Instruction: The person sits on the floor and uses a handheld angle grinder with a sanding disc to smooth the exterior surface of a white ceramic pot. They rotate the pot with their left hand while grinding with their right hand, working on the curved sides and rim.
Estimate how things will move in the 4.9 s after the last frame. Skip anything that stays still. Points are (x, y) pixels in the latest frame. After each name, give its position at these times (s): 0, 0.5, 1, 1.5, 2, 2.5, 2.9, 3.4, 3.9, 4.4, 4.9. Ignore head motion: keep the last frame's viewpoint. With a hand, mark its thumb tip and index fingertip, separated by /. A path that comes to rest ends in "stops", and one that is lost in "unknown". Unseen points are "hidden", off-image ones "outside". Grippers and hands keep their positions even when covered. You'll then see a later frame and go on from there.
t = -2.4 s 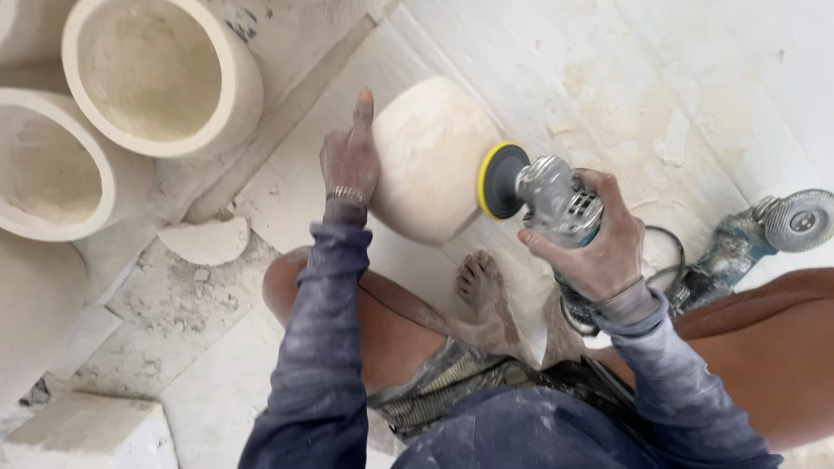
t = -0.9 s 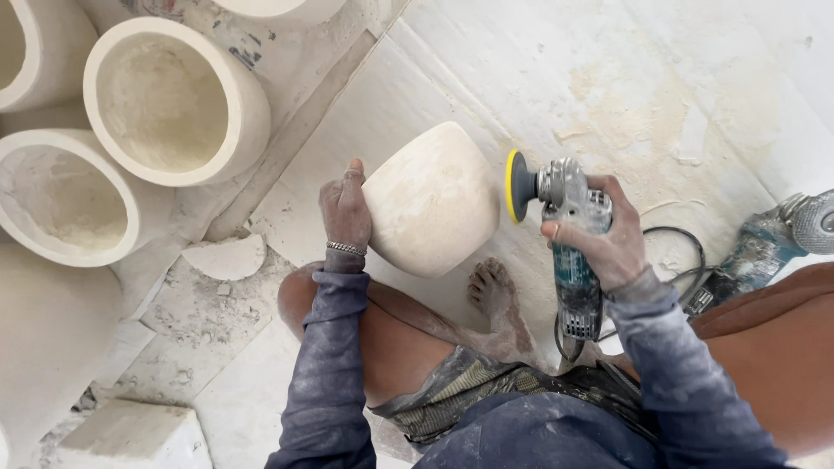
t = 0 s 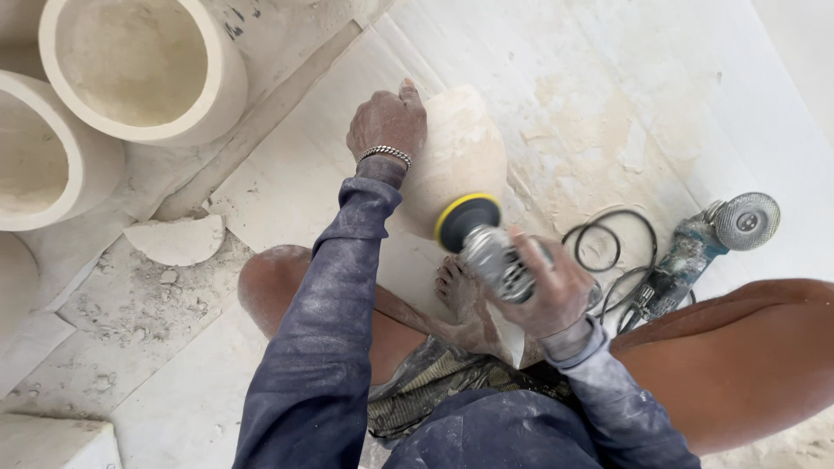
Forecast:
small white ceramic pot: (453, 162) (416, 172) (422, 169) (439, 148) (429, 154) (402, 184) (441, 210) (423, 230) (411, 218) (402, 221) (412, 214)
angle grinder with yellow sanding disc: (502, 264) (542, 215) (492, 250) (481, 264) (482, 266) (552, 200) (638, 224) (572, 218) (494, 285) (526, 218) (478, 292)
left hand: (404, 80)/(398, 113) (352, 109)/(360, 151) (359, 115)/(364, 160) (377, 91)/(373, 129) (359, 93)/(364, 130) (321, 152)/(339, 187) (427, 192)/(384, 207) (420, 212)/(394, 232) (329, 208)/(356, 236) (323, 211)/(346, 236) (322, 204)/(348, 231)
right hand: (488, 269)/(518, 231) (509, 224)/(550, 175) (468, 266)/(502, 221) (469, 285)/(480, 235) (458, 293)/(492, 237) (512, 207)/(542, 165) (643, 216)/(620, 183) (534, 228)/(583, 176) (473, 304)/(500, 251) (495, 242)/(526, 187) (466, 310)/(481, 260)

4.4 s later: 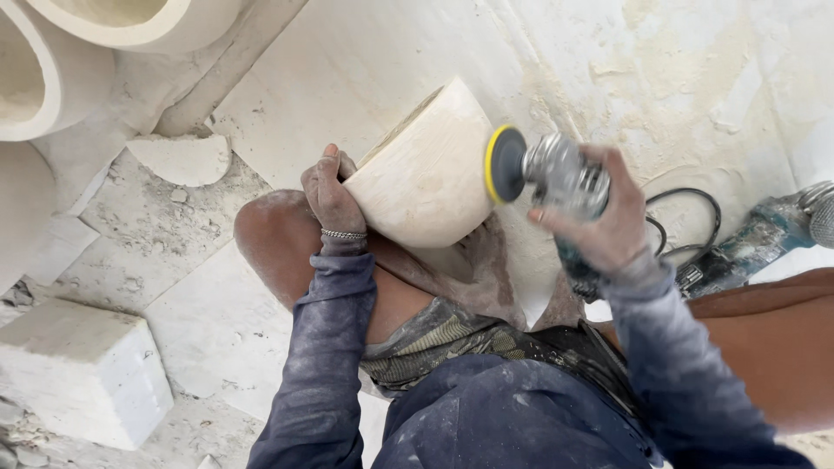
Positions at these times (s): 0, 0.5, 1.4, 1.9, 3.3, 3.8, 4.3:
small white ceramic pot: (421, 169) (432, 164) (432, 171) (431, 160) (442, 153) (450, 143) (424, 158)
angle grinder with yellow sanding disc: (568, 189) (494, 271) (582, 183) (522, 248) (498, 274) (509, 257) (565, 191)
left hand: (330, 150)/(356, 181) (329, 144)/(358, 177) (334, 147)/(358, 183) (330, 144)/(359, 181) (333, 131)/(353, 170) (344, 113)/(361, 153) (330, 122)/(346, 159)
right hand: (525, 213)/(577, 148) (478, 286)/(504, 237) (521, 207)/(563, 146) (488, 268)/(526, 213) (480, 296)/(512, 242) (490, 283)/(519, 214) (525, 221)/(581, 151)

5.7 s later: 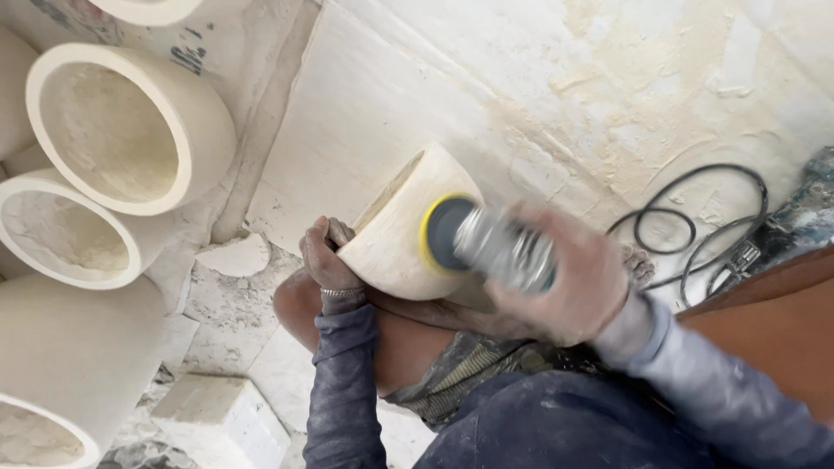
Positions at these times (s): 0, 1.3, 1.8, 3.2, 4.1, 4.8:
small white ceramic pot: (401, 228) (400, 205) (392, 198) (399, 191) (412, 213) (420, 217)
angle grinder with yellow sanding disc: (511, 253) (557, 200) (523, 249) (498, 297) (560, 199) (565, 196)
left hand: (322, 218)/(340, 248) (307, 191)/(323, 213) (311, 197)/(324, 212) (307, 189)/(320, 199) (318, 202)/(319, 242) (322, 203)/(339, 236)
right hand: (471, 285)/(500, 218) (519, 208)/(550, 157) (499, 283)/(526, 214) (481, 322)/(497, 253) (528, 221)/(555, 168) (527, 225)/(558, 167)

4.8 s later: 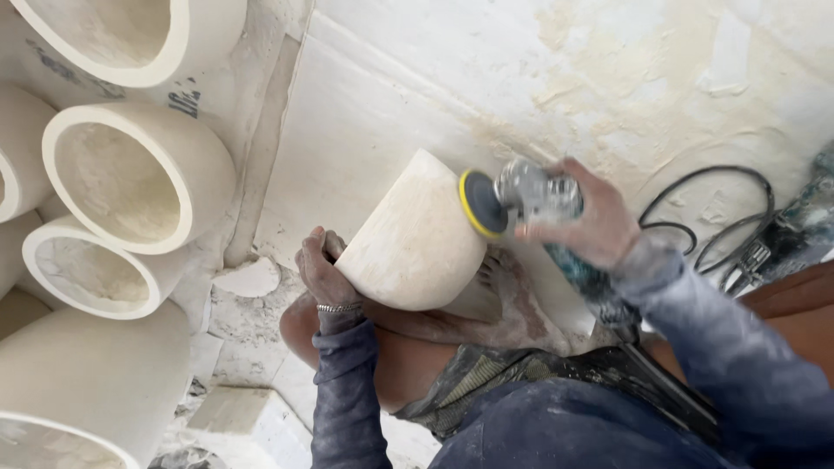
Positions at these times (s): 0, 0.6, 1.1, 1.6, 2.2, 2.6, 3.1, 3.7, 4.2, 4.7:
small white ceramic pot: (412, 234) (413, 235) (400, 235) (397, 238) (408, 237) (413, 219) (413, 239) (425, 252) (444, 264) (422, 269)
angle grinder with yellow sanding disc: (550, 208) (549, 205) (497, 267) (499, 270) (538, 196) (460, 318) (575, 206) (670, 282) (702, 275) (699, 277)
left hand: (314, 230)/(333, 260) (315, 230)/(336, 258) (321, 234)/(337, 265) (312, 234)/(332, 262) (311, 230)/(329, 258) (305, 237)/(332, 259) (312, 236)/(348, 257) (325, 242)/(365, 261) (463, 275)/(403, 232) (473, 294)/(459, 259)
right hand: (512, 241)/(543, 178) (515, 248)/(542, 178) (485, 277)/(484, 228) (465, 305)/(483, 230) (501, 224)/(519, 168) (446, 325)/(449, 277) (543, 202)/(583, 163) (641, 269)/(709, 231) (673, 261)/(734, 220) (677, 259)/(735, 220)

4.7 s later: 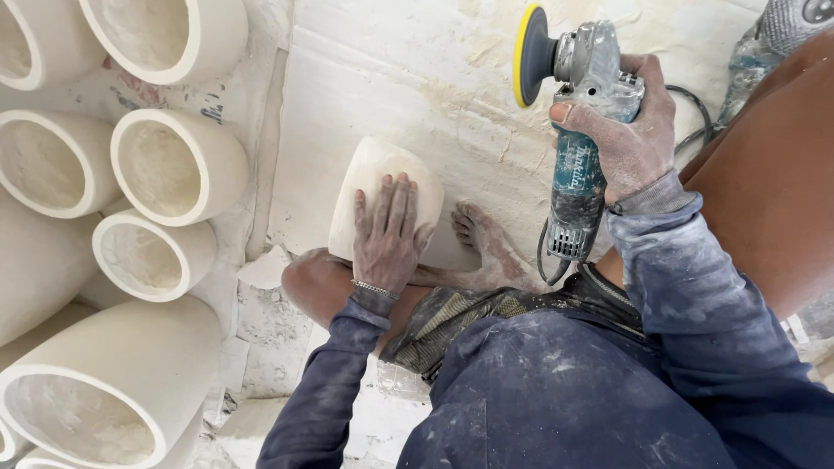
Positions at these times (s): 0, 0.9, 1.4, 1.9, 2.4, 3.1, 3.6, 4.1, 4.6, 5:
small white ceramic pot: (384, 195) (394, 186) (419, 179) (380, 173) (369, 179) (361, 179) (378, 157) stops
angle grinder with yellow sanding disc: (586, 128) (558, 135) (560, 126) (528, 144) (467, 172) (475, 163) (449, 223) (456, 181) (453, 183) (456, 164)
left hand: (435, 221)/(414, 182) (364, 198)/(335, 168) (407, 154)/(403, 157) (338, 177)/(347, 208) (317, 167)/(337, 193) (329, 122)/(314, 176) (348, 90)/(322, 150) (355, 87)/(330, 145) (357, 80)/(335, 138) (351, 91)/(325, 147)
right hand: (556, 108)/(602, 73) (528, 118)/(567, 83) (533, 110)/(571, 81) (470, 161)/(508, 110) (442, 204)/(458, 135) (454, 185)/(471, 130) (449, 238)/(437, 188) (446, 191)/(438, 152) (452, 199)/(438, 148) (444, 191)/(447, 129)

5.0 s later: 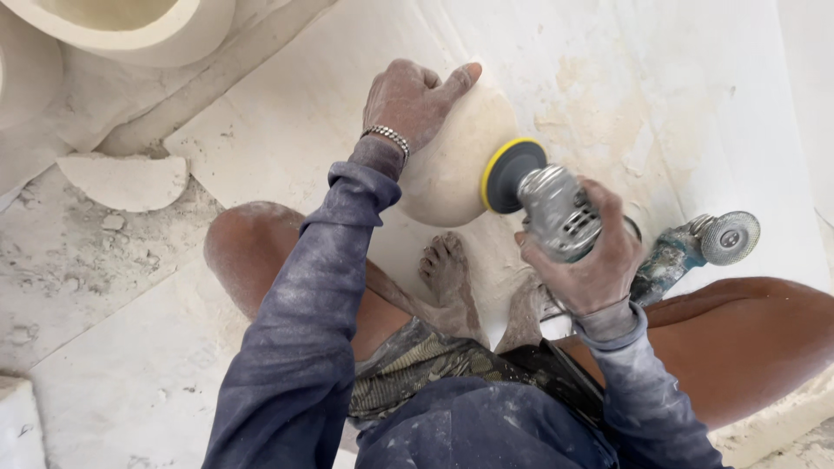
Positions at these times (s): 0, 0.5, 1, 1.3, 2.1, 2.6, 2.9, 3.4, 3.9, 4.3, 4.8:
small white ceramic pot: (459, 151) (447, 141) (446, 124) (435, 135) (438, 131) (433, 137) (427, 140) (430, 133) (448, 130) (461, 126) (446, 146)
angle grinder with yellow sanding disc: (563, 218) (603, 198) (488, 251) (569, 185) (495, 246) (488, 257) (556, 196) (568, 184) (563, 190) (518, 218) (574, 183)
left hand: (476, 70)/(413, 103) (460, 56)/(394, 93) (458, 37)/(386, 64) (453, 47)/(383, 78) (446, 64)/(380, 98) (440, 79)/(372, 104) (441, 71)/(377, 104) (451, 51)/(381, 75) (481, 38)/(417, 60) (487, 52)/(422, 75) (474, 68)/(411, 98)
right hand: (523, 231)/(580, 183) (557, 208)/(626, 172) (463, 266)/(505, 213) (527, 198)/(583, 153) (474, 259)/(517, 203) (469, 275)/(500, 211) (524, 204)/(575, 163) (527, 200)/(583, 156) (534, 197)/(582, 157) (501, 220)/(545, 177) (535, 189)/(589, 152)

